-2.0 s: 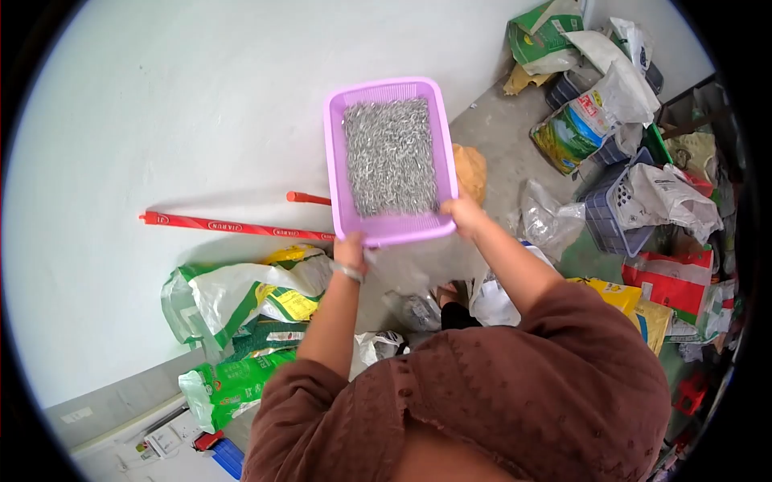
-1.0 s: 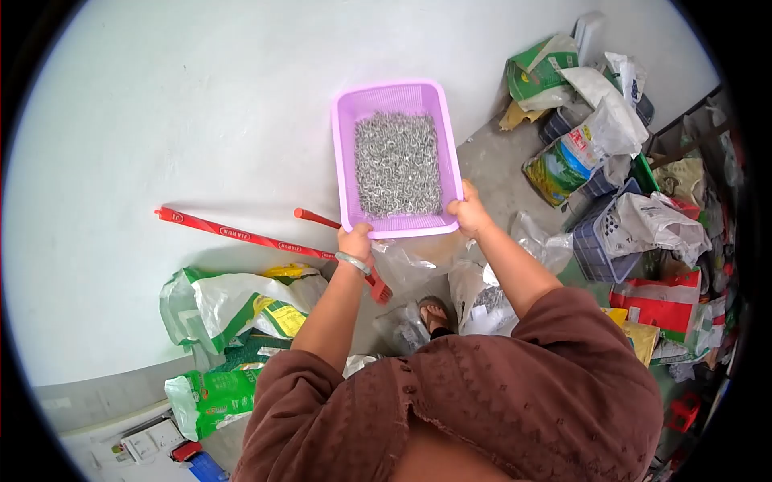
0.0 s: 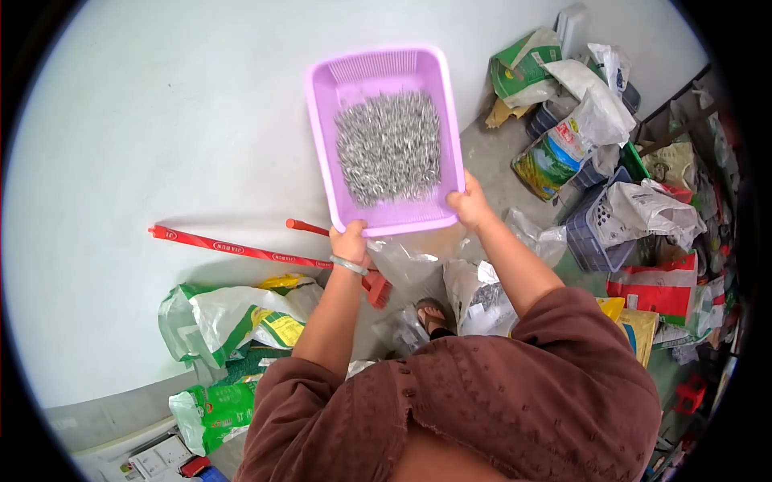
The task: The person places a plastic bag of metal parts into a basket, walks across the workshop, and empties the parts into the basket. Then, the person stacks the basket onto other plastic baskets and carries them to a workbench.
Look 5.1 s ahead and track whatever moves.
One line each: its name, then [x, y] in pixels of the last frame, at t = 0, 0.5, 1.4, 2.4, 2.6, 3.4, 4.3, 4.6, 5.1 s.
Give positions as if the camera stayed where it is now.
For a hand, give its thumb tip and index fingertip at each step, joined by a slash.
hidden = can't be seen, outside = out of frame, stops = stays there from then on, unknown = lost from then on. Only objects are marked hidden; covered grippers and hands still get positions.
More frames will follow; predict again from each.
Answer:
purple basket of metal parts: [386, 142] [390, 156] [476, 216] [378, 191] [375, 189] [373, 183] [362, 189] [382, 164] [401, 168]
clear plastic bag: [410, 259] [410, 262] [456, 321] [379, 296] [399, 300] [406, 293] [379, 307] [340, 325] [303, 357]
left hand: [364, 219]/[361, 208] [366, 225]/[365, 214] [446, 272]/[446, 259] [333, 228]/[342, 231] [339, 243]/[344, 248] [346, 258]/[350, 254] [318, 242]/[323, 249] [277, 262]/[290, 256] [271, 354]/[271, 345]
right hand: [449, 197]/[445, 168] [444, 204]/[439, 178] [523, 271]/[519, 248] [419, 235]/[419, 204] [420, 232]/[416, 197] [433, 236]/[425, 200] [427, 224]/[415, 185] [442, 204]/[443, 160] [449, 194]/[438, 182]

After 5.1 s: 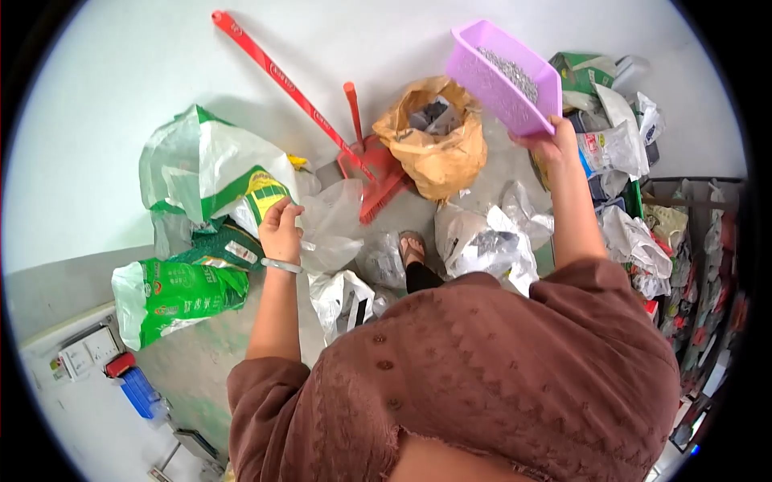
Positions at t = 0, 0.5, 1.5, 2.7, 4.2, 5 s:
purple basket of metal parts: [507, 77] [502, 83] [528, 109] [556, 130] [484, 87] [455, 96]
clear plastic bag: [328, 223] [324, 219] [400, 175] [460, 102] hidden hidden
left hand: [292, 208]/[290, 200] [249, 204]/[258, 201] [321, 146]/[322, 138] [435, 106]/[426, 84] [425, 103]/[431, 109] [408, 147]/[413, 129]
right hand: [542, 114]/[529, 104] [537, 117]/[522, 108] [561, 150]/[550, 137] [583, 179]/[576, 163] [524, 136]/[517, 112] [555, 100]/[525, 99]

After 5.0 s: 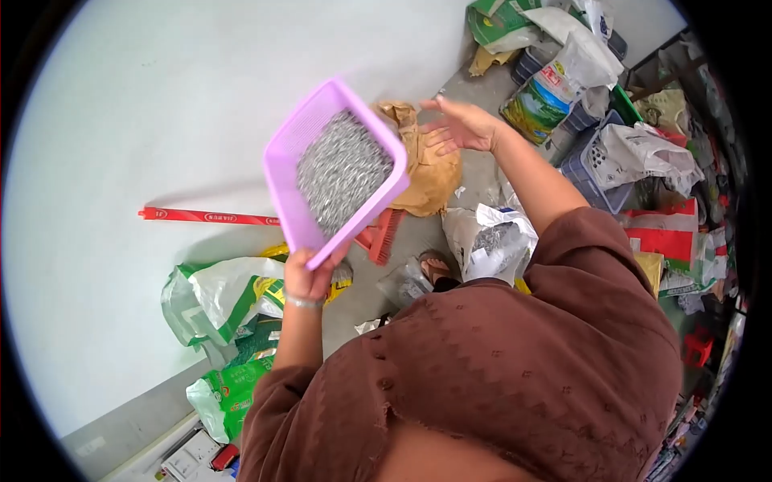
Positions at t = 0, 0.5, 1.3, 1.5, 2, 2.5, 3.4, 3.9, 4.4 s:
purple basket of metal parts: [337, 171] [311, 308] [302, 313] [302, 310] [300, 313] [304, 313] [310, 304] [306, 323] [294, 328]
brown paper sack: [425, 166] [389, 156] [411, 145] [412, 142] [403, 141] [394, 141] [393, 143] [396, 148] [426, 130]
left hand: [312, 254]/[319, 224] [324, 375]/[323, 361] [311, 375]/[310, 354] [308, 370]/[308, 349] [307, 369]/[306, 349] [309, 371]/[310, 351] [320, 362]/[320, 343] [318, 379]/[315, 364] [319, 386]/[309, 370]
right hand: [441, 98]/[420, 111] [397, 191]/[395, 193] [441, 136]/[435, 132] [445, 125]/[441, 121] [429, 110]/[424, 106] [410, 158]/[407, 158] [421, 107]/[417, 115] [418, 115]/[422, 108] [317, 236]/[329, 232]

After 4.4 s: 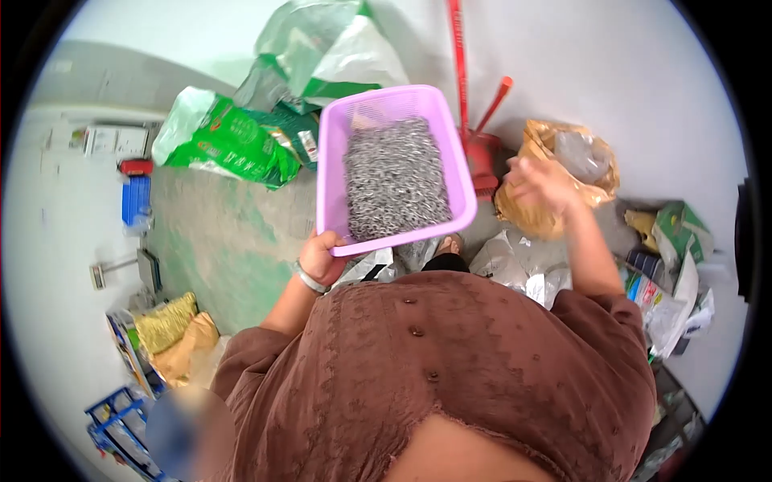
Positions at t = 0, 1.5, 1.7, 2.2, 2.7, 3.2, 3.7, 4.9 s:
purple basket of metal parts: [393, 171] [156, 340] [154, 338] [144, 340] [160, 371] [200, 431] [228, 459] outside
left hand: [342, 239]/[347, 213] [171, 364]/[170, 357] [175, 356]/[172, 354] [161, 345]/[160, 348] [178, 373]/[176, 377] [214, 430]/[214, 433] [235, 456]/[239, 460] outside
right hand: [523, 160]/[514, 165] [152, 321]/[152, 318] [150, 317]/[147, 318] [141, 316]/[137, 324] [152, 349]/[150, 357] [190, 414]/[190, 420] [217, 448]/[222, 454] [264, 464]/[261, 458]

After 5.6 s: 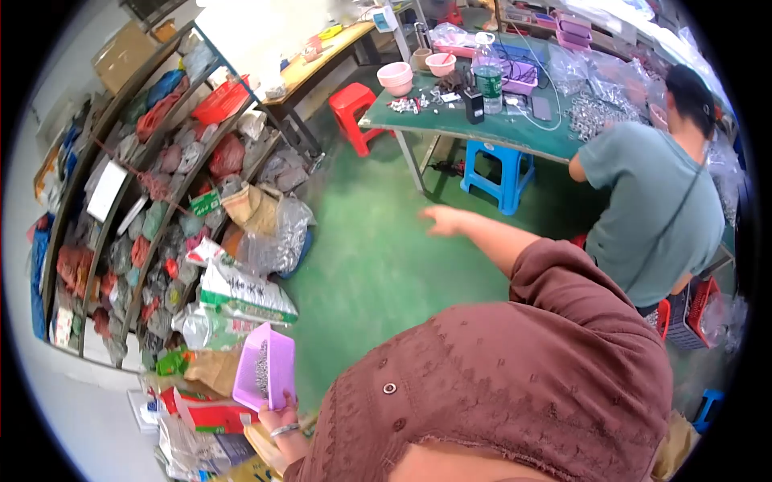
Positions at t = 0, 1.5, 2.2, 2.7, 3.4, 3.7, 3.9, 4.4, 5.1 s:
purple basket of metal parts: [264, 368] [297, 56] [337, 27] [375, 13] [404, 3] outside outside outside outside
left hand: [261, 401]/[261, 389] [281, 67]/[284, 66] [323, 34]/[323, 33] [362, 18]/[364, 18] [393, 5]/[396, 7] [402, 4]/[404, 5] [404, 1]/[406, 2] outside outside
right hand: [431, 236]/[419, 217] [350, 70]/[356, 70] [377, 36]/[381, 39] [383, 8]/[381, 13] [409, 3]/[409, 4] outside outside outside outside

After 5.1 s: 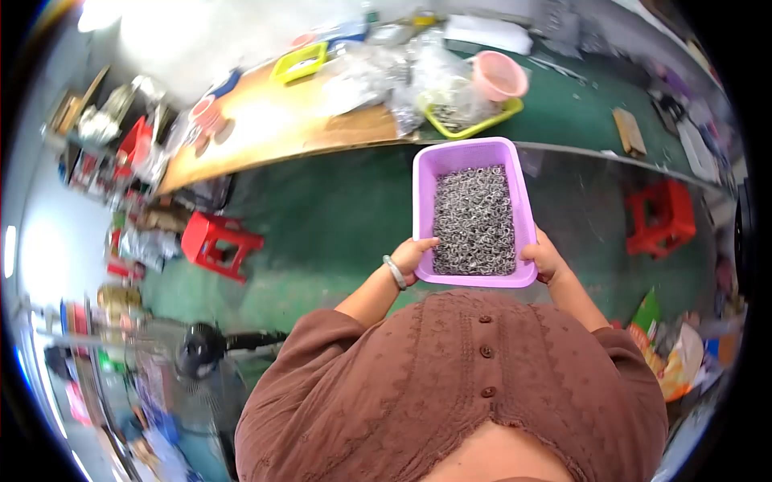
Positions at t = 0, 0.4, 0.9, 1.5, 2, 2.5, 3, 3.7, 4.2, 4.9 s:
purple basket of metal parts: [473, 214] [450, 213] [425, 201] [363, 244] [321, 254] [305, 292] [293, 307] [363, 247] [371, 218] [358, 195]
nested pink and blue baskets: outside outside outside outside outside outside outside [410, 469] [397, 317] [346, 246]
left hand: [438, 241]/[441, 238] [445, 263]/[438, 253] [400, 398]/[391, 393] outside outside outside outside [430, 467]/[430, 465] [403, 353]/[396, 350] [339, 281]/[329, 269]
right hand: [526, 256]/[512, 219] [496, 195]/[484, 203] [464, 195]/[452, 196] [376, 245]/[374, 248] [344, 269]/[345, 270] [325, 313]/[329, 305] [319, 322]/[325, 311] [391, 234]/[383, 232] [417, 204]/[396, 195] [397, 187]/[379, 172]

